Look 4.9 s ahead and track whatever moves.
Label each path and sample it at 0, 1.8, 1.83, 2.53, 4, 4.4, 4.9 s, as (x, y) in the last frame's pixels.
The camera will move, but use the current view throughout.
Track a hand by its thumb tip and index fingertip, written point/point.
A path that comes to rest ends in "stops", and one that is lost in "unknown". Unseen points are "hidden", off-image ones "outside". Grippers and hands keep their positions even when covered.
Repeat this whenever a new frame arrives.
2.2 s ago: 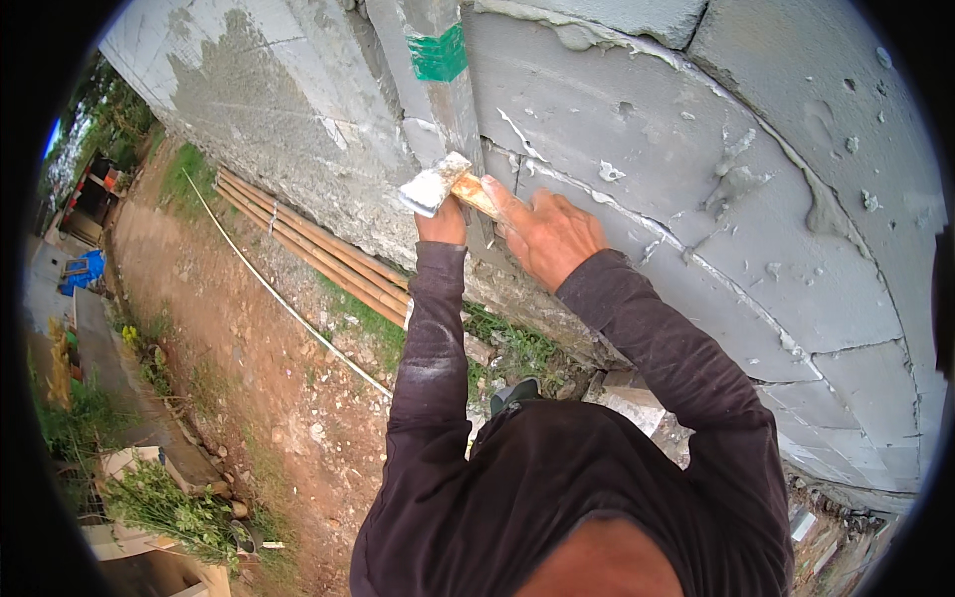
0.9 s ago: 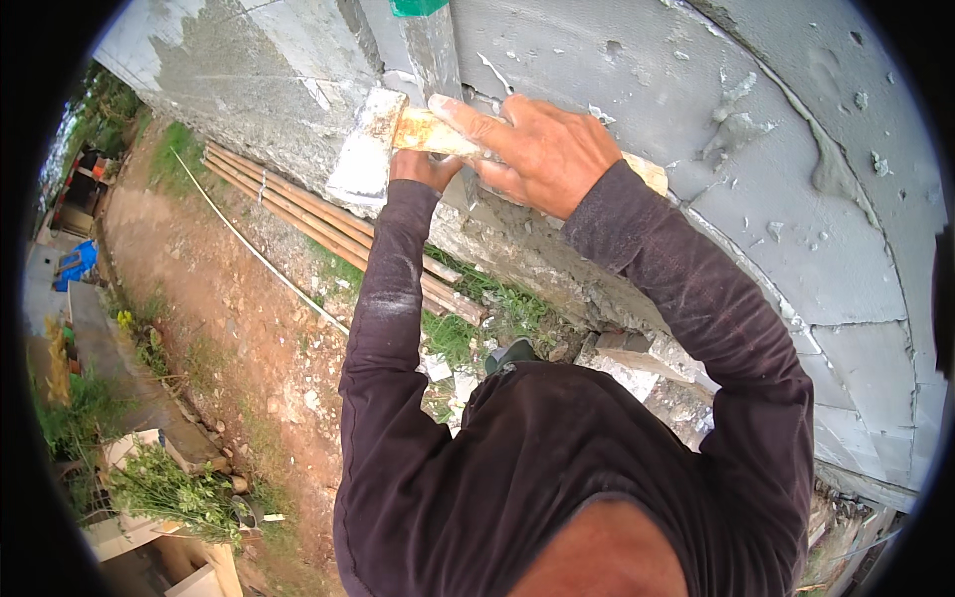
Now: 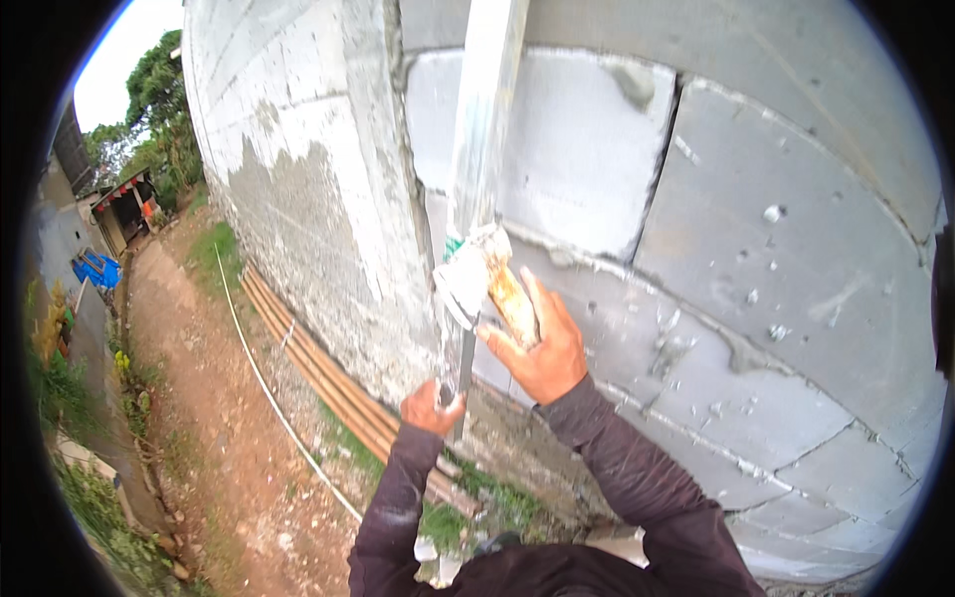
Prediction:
hatchet with wooden handle: (500, 291) (700, 321) (713, 314) (638, 386) (663, 576) outside hidden
metal bar with green tape: (469, 209) outside outside outside hidden hidden hidden
left hand: (453, 396)/(435, 392) (216, 160)/(163, 188) (222, 149)/(168, 177) outside unknown
right hand: (488, 338)/(528, 276) (651, 388)/(665, 333) (663, 381)/(675, 324) (622, 415)/(634, 368) (652, 589)/(663, 576) outside unknown

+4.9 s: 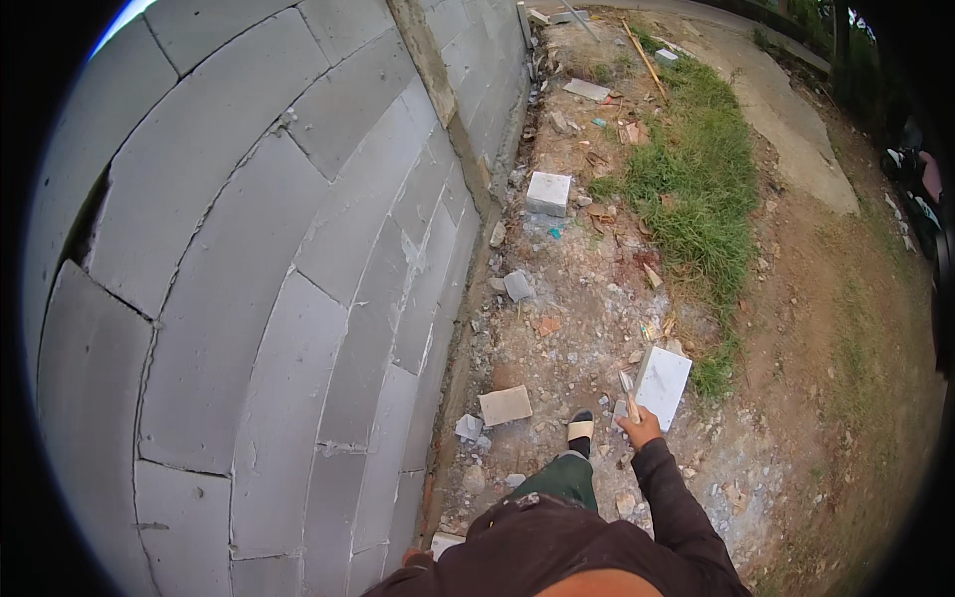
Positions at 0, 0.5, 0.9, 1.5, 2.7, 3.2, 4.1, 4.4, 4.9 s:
hatchet with wooden handle: (631, 403) (669, 297) (684, 238) (665, 142) (629, 41) (631, 43) (619, 7) outside outside
long galvanized metal channel: (579, 21) (579, 21) (579, 21) (579, 21) (579, 21) (579, 21) outside outside outside
left hand: (435, 550)/(422, 554) (525, 276)/(517, 291) (518, 303)/(506, 321) (539, 218)/(534, 227) (534, 74)/(531, 78) outside outside outside outside
right hand: (619, 426)/(627, 423) (706, 439)/(725, 446) (687, 251)/(698, 256) (662, 144)/(676, 153) (623, 41)/(629, 46) (627, 42)/(636, 46) (616, 6)/(621, 10) outside outside

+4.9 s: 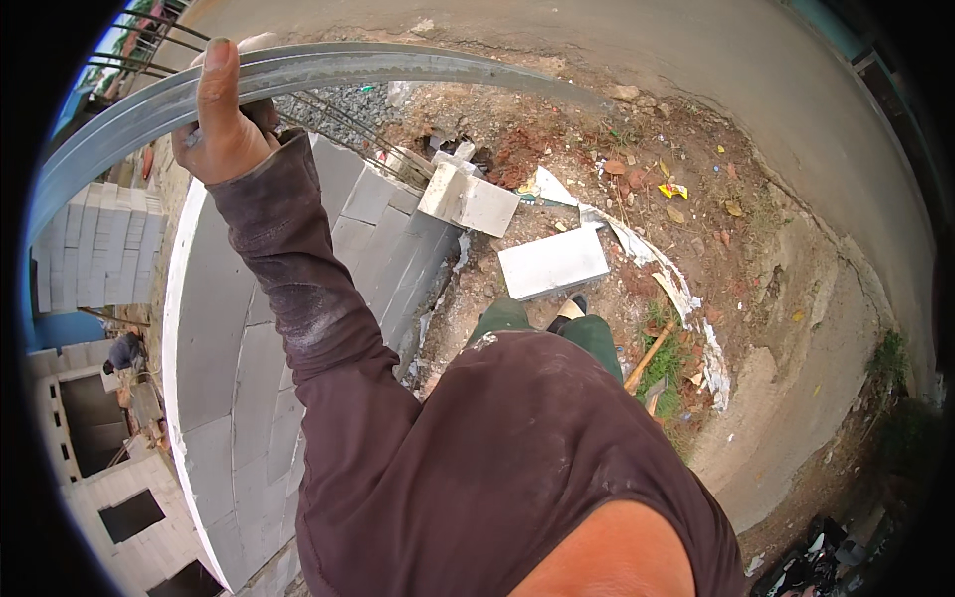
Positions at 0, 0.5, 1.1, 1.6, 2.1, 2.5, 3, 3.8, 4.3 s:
hatchet with wooden handle: (654, 398) (727, 235) (680, 157) (617, 51) outside outside outside (271, 68) hidden
long galvanized metal channel: (269, 72) outside outside outside outside (202, 44) (185, 82) (178, 135) (188, 176)
left hand: (221, 52)/(217, 54) outside outside outside outside (193, 40)/(184, 55) (176, 84)/(172, 98) (167, 138)/(168, 150) (195, 163)/(201, 173)
right hand: (639, 405)/(652, 417) (710, 239)/(713, 250) (667, 162)/(681, 177) (619, 59)/(633, 60) outside outside outside (279, 63)/(281, 61) (277, 84)/(277, 82)

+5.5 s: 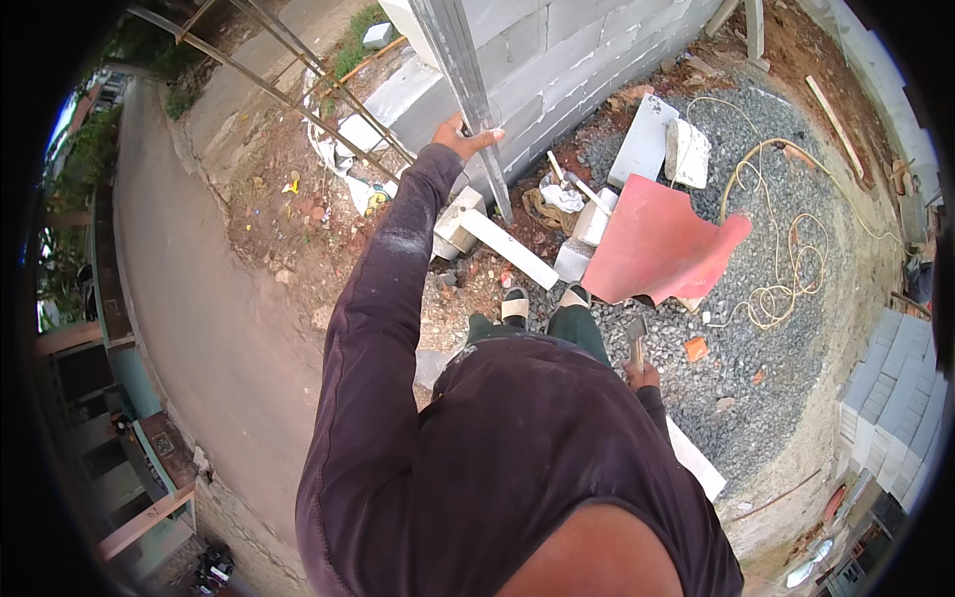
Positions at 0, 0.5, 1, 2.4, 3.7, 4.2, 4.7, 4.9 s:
hatchet with wooden handle: (637, 351) (659, 267) (588, 206) (494, 158) (500, 168) (501, 161) (490, 156) (489, 157)
long galvanized metal channel: (464, 82) (523, 52) (497, 69) (469, 128) stops
left hand: (506, 136)/(486, 118) (545, 131)/(512, 115) (516, 131)/(492, 110) (455, 96)/(434, 82) (480, 120)/(450, 107) stops
right hand: (626, 362)/(629, 369) (649, 283)/(653, 284) (570, 223)/(578, 216) (481, 164)/(491, 156) (487, 168)/(491, 165) (483, 164)/(493, 158) (475, 162)/(485, 156) (475, 162)/(485, 157)

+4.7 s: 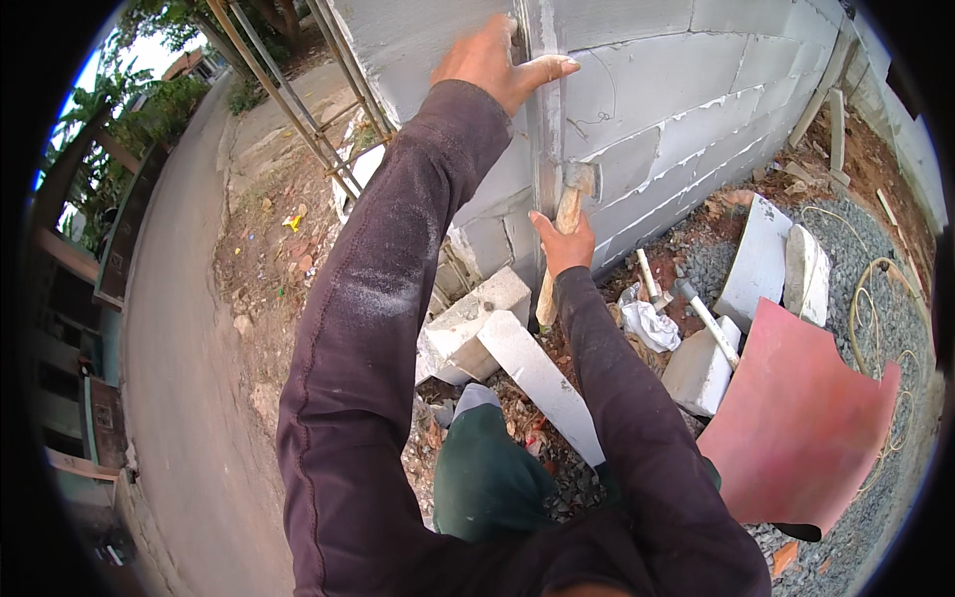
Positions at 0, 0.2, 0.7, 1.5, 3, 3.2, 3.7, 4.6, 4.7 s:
hatchet with wooden handle: (569, 213) (568, 212) (568, 209) (578, 216) (621, 114) (621, 111) (632, 120) (625, 194) (605, 178)
long galvanized metal channel: (543, 82) (543, 78) (547, 74) (529, 76) (565, 135) (565, 128) (582, 65) stops
left hand: (577, 73)/(517, 38) (574, 74)/(512, 39) (568, 65)/(507, 46) (545, 58)/(492, 48) (576, 162)/(542, 158) (581, 159)/(546, 150) (582, 161)/(549, 144) (585, 163)/(556, 161) (583, 163)/(556, 162)
right hand: (539, 215)/(558, 213) (539, 213)/(559, 212) (542, 212)/(561, 209) (550, 203)/(559, 202) (586, 112)/(593, 114) (585, 112)/(593, 112) (599, 122)/(602, 122) (602, 186)/(601, 194) (585, 176)/(585, 182)

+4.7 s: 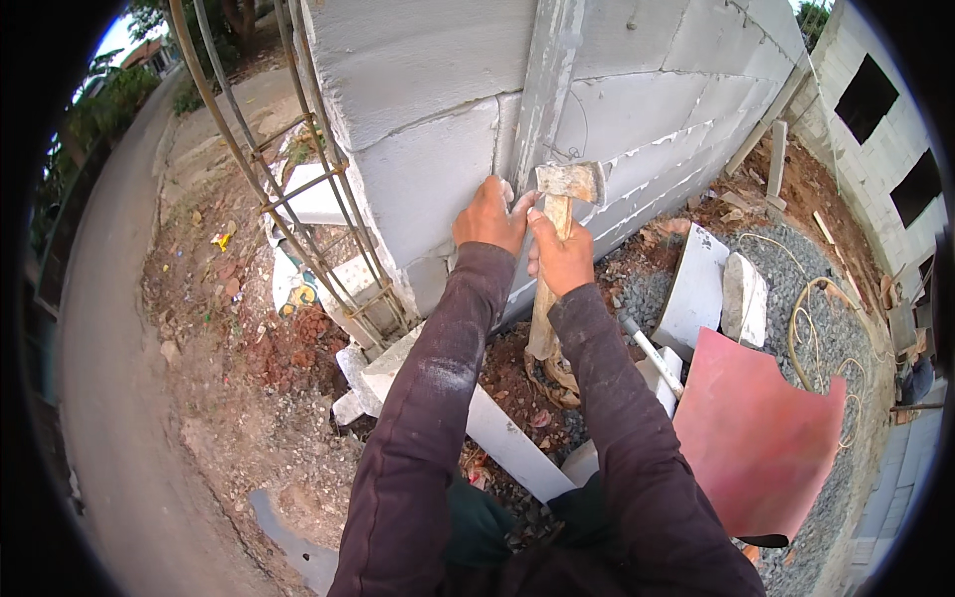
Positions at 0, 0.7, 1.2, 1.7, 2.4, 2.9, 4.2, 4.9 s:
hatchet with wooden handle: (557, 218) (558, 221) (556, 223) (539, 214) (557, 238) (606, 43) (626, 42) (568, 256)
long galvanized metal channel: (542, 97) (560, 21) outside (536, 27) (524, 37) (539, 12) (546, 24) (530, 47)
left hand: (532, 200)/(503, 199) (519, 168)/(544, 144) (547, 98)/(561, 74) (524, 134)/(536, 130) (519, 145)/(534, 143) (529, 154)/(542, 152) (540, 152)/(542, 150) (527, 142)/(532, 139)
right hand: (535, 217)/(534, 221) (534, 219)/(533, 230) (535, 223)/(535, 228) (523, 219)/(523, 225) (536, 226)/(533, 232) (572, 50)/(613, 36) (597, 35)/(619, 39) (549, 249)/(542, 254)

